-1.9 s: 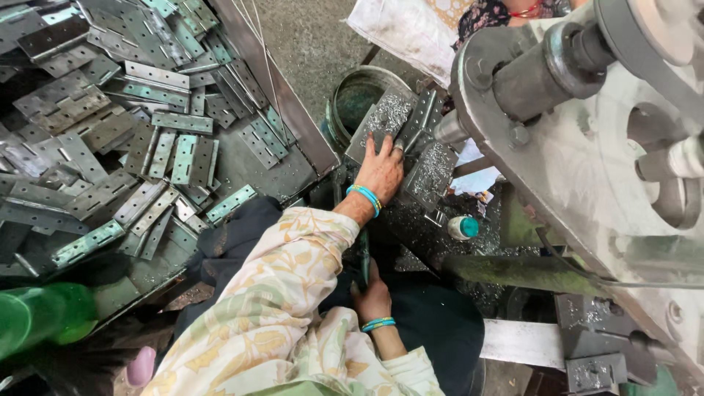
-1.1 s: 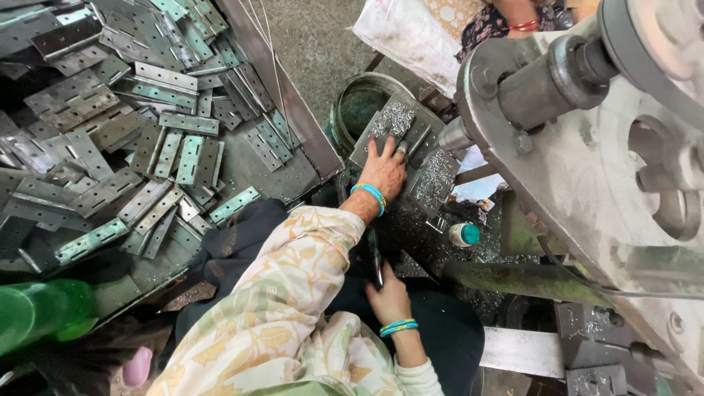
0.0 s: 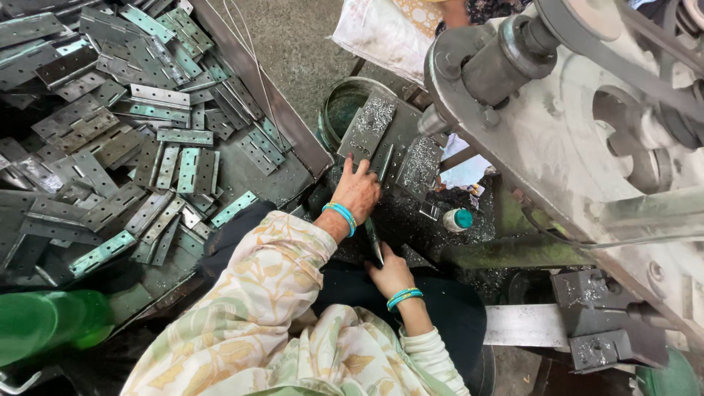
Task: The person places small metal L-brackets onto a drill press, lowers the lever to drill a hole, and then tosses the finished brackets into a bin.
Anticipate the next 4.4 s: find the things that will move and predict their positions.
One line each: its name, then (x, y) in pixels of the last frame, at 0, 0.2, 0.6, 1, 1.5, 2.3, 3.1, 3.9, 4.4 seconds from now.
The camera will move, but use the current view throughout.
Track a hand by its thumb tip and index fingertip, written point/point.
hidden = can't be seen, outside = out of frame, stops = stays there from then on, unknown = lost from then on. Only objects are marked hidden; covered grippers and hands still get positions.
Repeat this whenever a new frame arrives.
steel hinge bracket: (383, 171) (386, 168) (387, 180) (423, 174) (388, 169) (388, 155) (390, 151) (395, 147) (393, 142)
left hand: (370, 198)/(369, 192) (375, 187)/(375, 179) (380, 187)/(387, 171) (399, 166)/(397, 156) (380, 180)/(379, 170) (381, 172)/(379, 165) (384, 168)/(383, 164) (385, 163)/(385, 156) (386, 158)/(385, 152)
right hand: (367, 263)/(378, 243) (367, 265)/(378, 243) (372, 254)/(382, 236) (429, 194)/(439, 185) (387, 199)/(389, 186) (366, 270)/(380, 241) (369, 268)/(380, 246) (361, 275)/(374, 251) (369, 266)/(383, 245)

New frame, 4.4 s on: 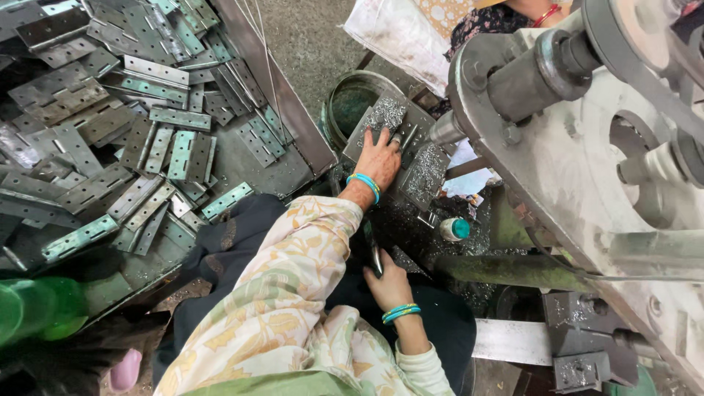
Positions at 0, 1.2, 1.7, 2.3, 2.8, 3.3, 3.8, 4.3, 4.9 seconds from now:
dark metal drill press lever: (371, 244) (368, 245) (361, 254) (374, 229) (370, 226) (370, 231) (374, 239) (373, 241) (362, 252)
steel hinge bracket: (190, 156) (190, 156) (190, 156) (190, 156) (202, 148) (222, 154) (420, 147) (415, 140) (418, 135)
left hand: (394, 162)/(394, 155) (398, 160)/(394, 153) (399, 161)/(397, 153) (290, 135)/(290, 119) (207, 160)/(194, 144) (227, 154)/(206, 130) (392, 200)/(393, 182) (390, 188)/(393, 179) (392, 179)/(398, 169)
right hand: (366, 271)/(382, 251) (361, 273)/(375, 248) (351, 278)/(368, 255) (374, 258)/(384, 240) (370, 260)/(380, 243) (367, 266)/(377, 245) (366, 269)/(379, 248) (365, 271)/(379, 247) (351, 284)/(368, 257)

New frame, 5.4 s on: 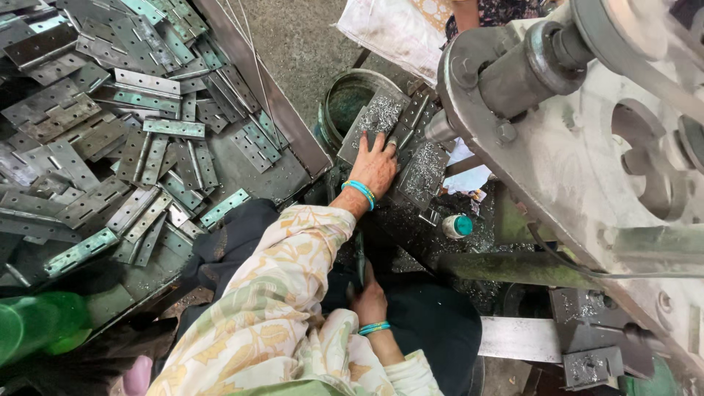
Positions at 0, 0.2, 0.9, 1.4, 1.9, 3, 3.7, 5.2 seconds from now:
dark metal drill press lever: (360, 253) (362, 252) (363, 250) (365, 247) (369, 244) (375, 244) (376, 249) (367, 250)
steel hinge bracket: (411, 121) (413, 124) (404, 136) (409, 130) (409, 132) (396, 179) (393, 174) (397, 151)
left hand: (390, 167)/(388, 161) (387, 169)/(386, 161) (388, 161)/(388, 154) (395, 157)/(394, 146) (392, 157)/(392, 148) (390, 182)/(386, 171) (386, 164)/(386, 153) (388, 168)/(387, 163)
right hand: (351, 285)/(367, 258) (354, 284)/(371, 260) (356, 282)/(372, 257) (354, 277)/(372, 249) (362, 273)/(377, 247) (381, 251)/(394, 232) (396, 199)/(399, 189) (360, 276)/(375, 251)

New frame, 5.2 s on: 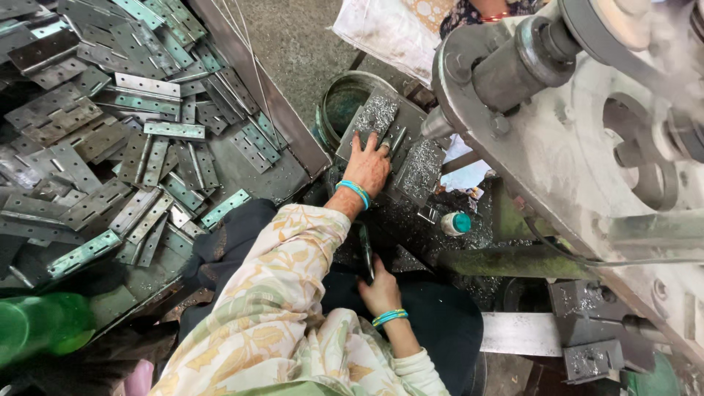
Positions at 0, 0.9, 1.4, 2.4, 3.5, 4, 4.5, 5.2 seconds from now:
dark metal drill press lever: (365, 249) (373, 239) (364, 251) (373, 242) (363, 225) (363, 223) (371, 226) (372, 239)
steel hinge bracket: (393, 150) (395, 148) (399, 145) (406, 132) hidden hidden hidden hidden
steel hinge bracket: (197, 167) (197, 167) (197, 167) (197, 167) hidden (208, 157) (216, 167) (400, 137)
left hand: (384, 167)/(382, 163) (385, 166)/(383, 163) (386, 163)/(386, 160) (390, 161)/(390, 152) (233, 174)/(227, 162) (205, 168)/(195, 153) (217, 172)/(186, 153) (374, 174)/(378, 160)
right hand: (359, 275)/(373, 250) (367, 265)/(384, 242) (355, 278)/(371, 252) (369, 271)/(383, 248) (368, 256)/(375, 240) (366, 256)/(375, 238) (370, 259)/(381, 236) (366, 267)/(378, 244)

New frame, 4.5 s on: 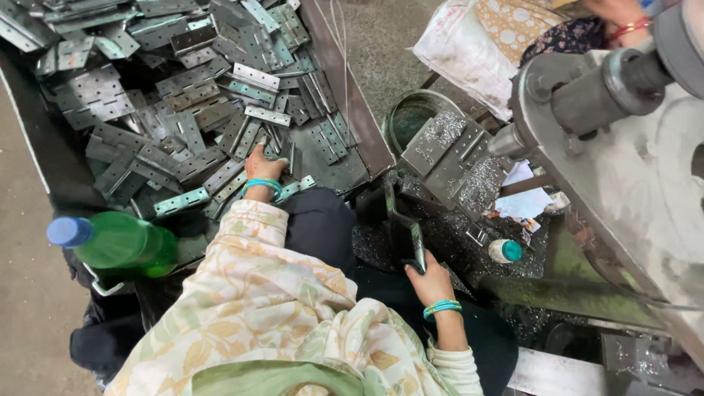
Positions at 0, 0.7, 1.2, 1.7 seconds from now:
dark metal drill press lever: (415, 235) (413, 249) (411, 249) (399, 258)
steel hinge bracket: (286, 157) (458, 156) (459, 148) (465, 146)
left hand: (285, 162)/(264, 141) (426, 188)/(432, 176) (435, 189)/(433, 185) (436, 190)/(434, 183)
right hand: (408, 267)/(421, 248) (403, 273)/(418, 254) (401, 273)/(416, 255) (385, 283)/(405, 261)

